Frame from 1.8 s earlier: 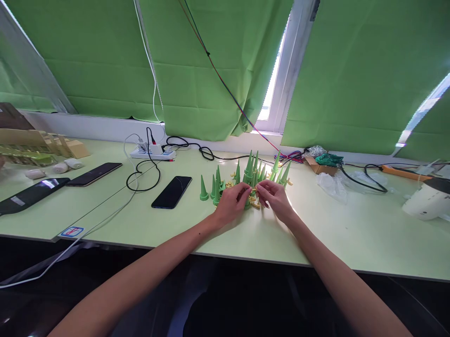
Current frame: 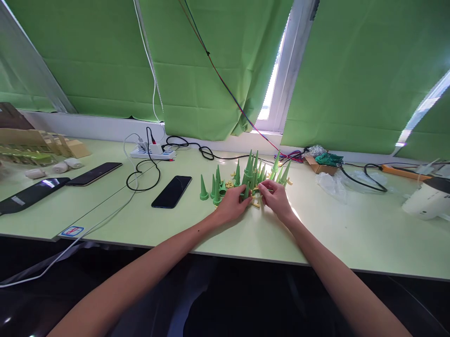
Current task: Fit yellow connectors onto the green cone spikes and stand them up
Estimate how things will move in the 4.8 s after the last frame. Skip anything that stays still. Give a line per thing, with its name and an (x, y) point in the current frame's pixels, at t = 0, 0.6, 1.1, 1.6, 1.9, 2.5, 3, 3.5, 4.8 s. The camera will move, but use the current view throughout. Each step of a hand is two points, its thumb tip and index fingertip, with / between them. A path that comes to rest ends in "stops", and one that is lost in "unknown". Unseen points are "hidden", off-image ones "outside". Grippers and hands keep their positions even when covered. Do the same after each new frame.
right hand: (258, 184)/(260, 190) (259, 183)/(261, 191) (254, 187)/(257, 194) (253, 188)/(255, 194) (253, 188)/(254, 193) (253, 186)/(259, 200) (254, 185)/(261, 201) (253, 187)/(255, 195) (253, 186)/(260, 199)

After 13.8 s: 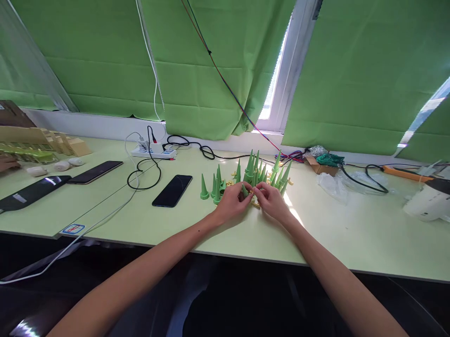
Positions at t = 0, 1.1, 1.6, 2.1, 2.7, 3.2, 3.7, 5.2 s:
right hand: (253, 189)/(257, 196) (253, 189)/(256, 196) (253, 189)/(259, 200) (254, 187)/(261, 200) (253, 189)/(257, 195) (253, 189)/(257, 197) (254, 189)/(260, 199) (256, 186)/(266, 199)

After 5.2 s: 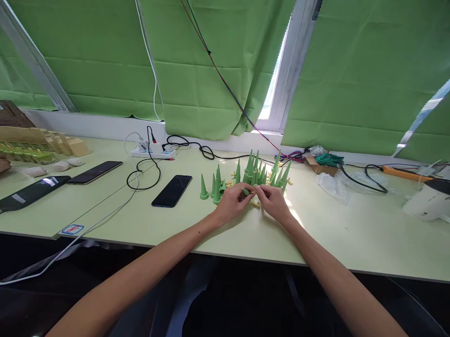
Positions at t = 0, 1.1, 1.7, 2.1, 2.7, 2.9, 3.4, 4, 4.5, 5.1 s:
green cone spike: (246, 192) (247, 196) (248, 197) (248, 197) (248, 195) (246, 192) (249, 189) (259, 187) (261, 194) (261, 195)
left hand: (255, 194)/(255, 193) (252, 196)/(255, 196) (251, 196)/(255, 198) (251, 197)/(254, 199) (254, 196)/(254, 199) (254, 193)/(254, 194) (245, 198)/(253, 188) (254, 193)/(252, 187) (247, 188)/(248, 186) (248, 190)/(249, 188)
right hand: (255, 186)/(265, 199) (255, 187)/(265, 200) (255, 188)/(265, 201) (254, 188)/(265, 201) (255, 186)/(265, 200) (258, 183)/(266, 198) (249, 197)/(251, 195) (264, 183)/(272, 195) (262, 185)/(267, 193) (262, 186)/(265, 184)

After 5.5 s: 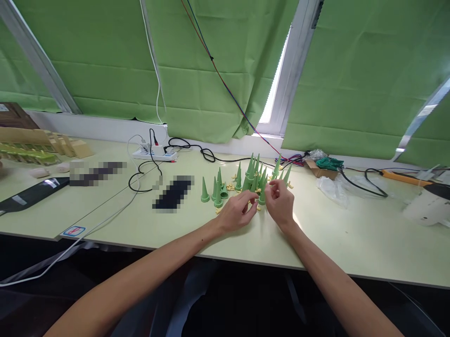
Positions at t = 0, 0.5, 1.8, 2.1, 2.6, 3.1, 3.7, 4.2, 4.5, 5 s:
green cone spike: (238, 176) (238, 176) (236, 185) (240, 181) hidden hidden hidden (238, 173) stops
green cone spike: (245, 185) (245, 185) (245, 185) (245, 185) (245, 185) (245, 185) (245, 185) (247, 202) (247, 202) (251, 200)
left hand: (256, 204)/(259, 201) (239, 170)/(244, 169) (236, 175)/(240, 180) (240, 170)/(244, 176) (243, 174)/(246, 179) (240, 175)/(244, 179) (240, 175)/(244, 176) (251, 191)/(253, 191) (252, 193)/(257, 188) (254, 204)/(253, 204)
right hand: (267, 186)/(268, 187) (252, 200)/(255, 207) (252, 200)/(255, 207) (252, 201)/(253, 207) (251, 202)/(249, 206) (250, 205)/(242, 201) (253, 200)/(247, 199) (260, 192)/(256, 192) (257, 199)/(259, 204) (258, 206)/(259, 208)

